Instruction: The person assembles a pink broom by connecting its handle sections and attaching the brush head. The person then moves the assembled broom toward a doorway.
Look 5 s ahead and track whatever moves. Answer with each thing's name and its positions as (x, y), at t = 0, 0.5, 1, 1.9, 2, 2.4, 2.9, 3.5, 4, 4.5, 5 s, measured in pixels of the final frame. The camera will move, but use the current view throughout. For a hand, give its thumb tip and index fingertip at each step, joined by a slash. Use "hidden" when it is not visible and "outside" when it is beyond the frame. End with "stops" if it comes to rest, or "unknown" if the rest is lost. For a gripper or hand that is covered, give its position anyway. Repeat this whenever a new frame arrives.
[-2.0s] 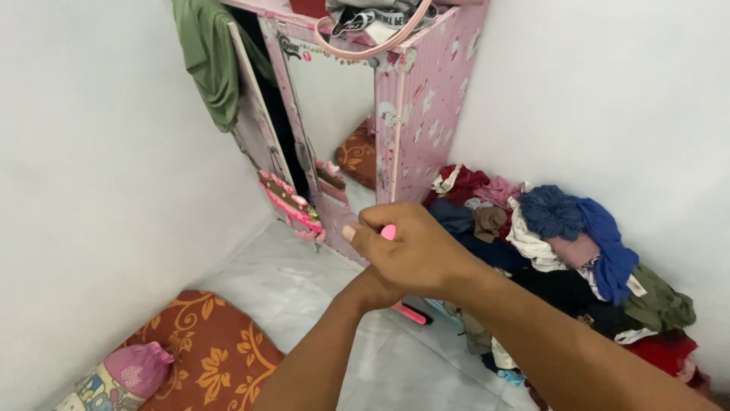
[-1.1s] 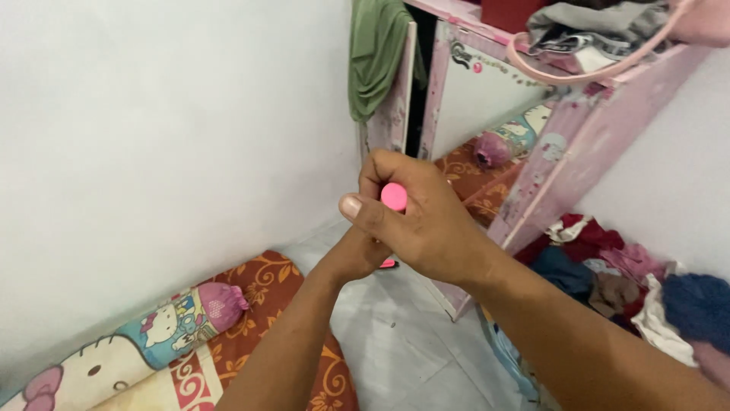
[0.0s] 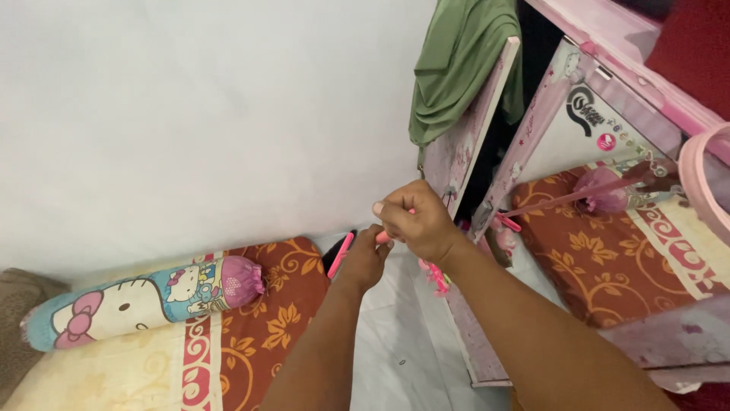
pink broom: (379, 239) (392, 302) outside outside outside outside outside outside outside outside outside
left hand: (391, 242)/(387, 234) (406, 294)/(398, 282) outside/(387, 409) outside outside outside outside outside outside outside outside
right hand: (377, 208)/(402, 233) (392, 270)/(433, 300) outside outside outside outside unknown

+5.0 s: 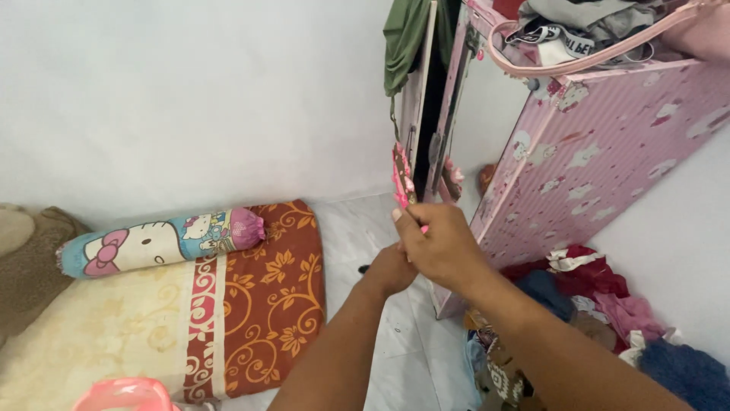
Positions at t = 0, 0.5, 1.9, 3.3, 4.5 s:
pink broom: (406, 251) (451, 255) (485, 268) (404, 307) outside
left hand: (424, 254)/(425, 244) (471, 256)/(457, 253) (493, 268)/(483, 272) (419, 302)/(404, 303) outside/(564, 397)
right hand: (396, 212)/(405, 241) (446, 146)/(451, 191) (477, 167)/(492, 217) (404, 281)/(439, 289) outside

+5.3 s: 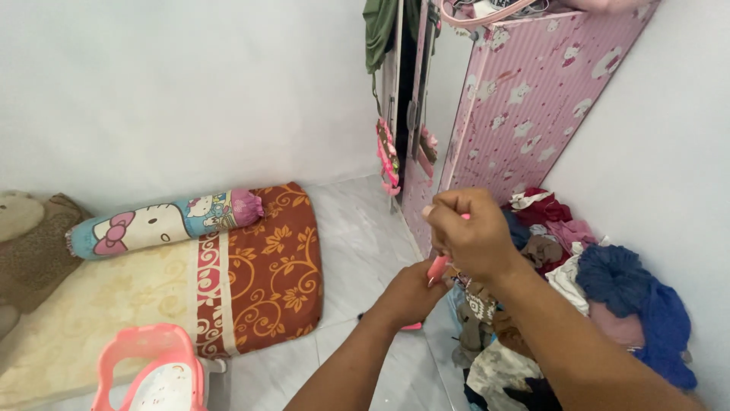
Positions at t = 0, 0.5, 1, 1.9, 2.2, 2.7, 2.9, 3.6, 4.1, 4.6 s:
pink broom: (435, 272) (465, 258) (500, 286) (504, 285) (514, 250) (469, 268) (468, 260) (408, 229) (396, 238) (447, 223)
left hand: (450, 284)/(450, 275) (477, 265)/(467, 260) (517, 301)/(507, 291) (517, 292)/(507, 294) (524, 254)/(515, 256) (500, 284)/(499, 273) (494, 267)/(488, 258) (416, 230)/(414, 231) (411, 236)/(403, 247) (465, 234)/(443, 246)
right hand: (427, 210)/(447, 238) (476, 219)/(499, 251) (516, 219)/(540, 252) (507, 240)/(537, 266) (537, 209)/(580, 229) (475, 255)/(504, 266) (471, 238)/(490, 253) (397, 197)/(421, 211) (390, 185)/(414, 203) (480, 124)/(500, 167)

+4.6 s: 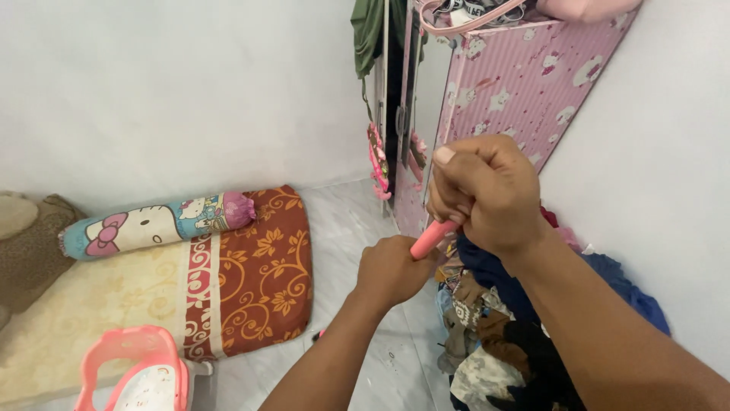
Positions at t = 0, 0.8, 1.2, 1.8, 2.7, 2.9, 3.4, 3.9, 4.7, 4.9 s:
pink broom: (420, 249) (461, 270) (446, 292) (485, 314) outside outside outside outside outside outside
left hand: (444, 256)/(422, 267) (477, 275)/(460, 286) (471, 298)/(471, 289) (505, 322)/(495, 324) outside outside outside outside outside outside
right hand: (446, 152)/(468, 197) (480, 181)/(493, 226) (440, 246)/(460, 279) (536, 246)/(530, 313) outside outside outside outside outside outside

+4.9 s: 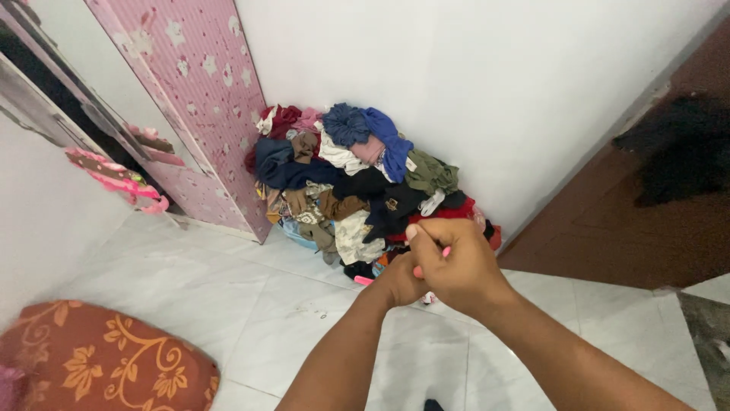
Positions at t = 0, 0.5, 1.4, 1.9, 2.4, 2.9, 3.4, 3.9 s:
pink broom: (417, 272) (401, 249) (303, 283) (365, 253) (290, 293) (351, 285) (408, 268) (411, 298)
left hand: (445, 274)/(443, 263) (414, 263)/(413, 263) (334, 287)/(334, 273) (391, 264)/(376, 267) (310, 298)/(295, 285) (363, 298)/(358, 289) (415, 285)/(416, 265) (407, 313)/(403, 299)
right hand: (408, 235)/(424, 267) (382, 170)/(403, 219) (283, 268)/(321, 292) (357, 159)/(395, 222) (287, 275)/(322, 292) (343, 220)/(380, 257) (475, 134)/(506, 204) (454, 253)/(469, 294)

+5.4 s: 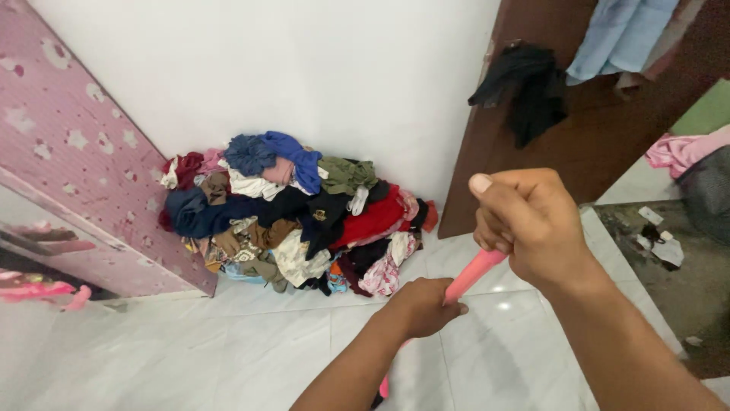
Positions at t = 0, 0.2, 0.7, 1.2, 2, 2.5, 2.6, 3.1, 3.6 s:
pink broom: (455, 290) (511, 254) (538, 232) (636, 189) (590, 91) (595, 96) (592, 94) (612, 72) (632, 64)
left hand: (466, 312)/(456, 298) (508, 283)/(489, 274) (511, 267)/(491, 258) (596, 232)/(573, 229) (584, 100)/(575, 104) (597, 101)/(589, 101) (596, 99)/(586, 98) (639, 106)/(615, 103) outside
right hand: (481, 182)/(516, 227) (565, 130)/(596, 176) (605, 126)/(617, 160) (675, 81)/(692, 125) (596, 76)/(620, 43) (627, 58)/(663, 44) (639, 56)/(673, 33) (718, 63)/outside outside

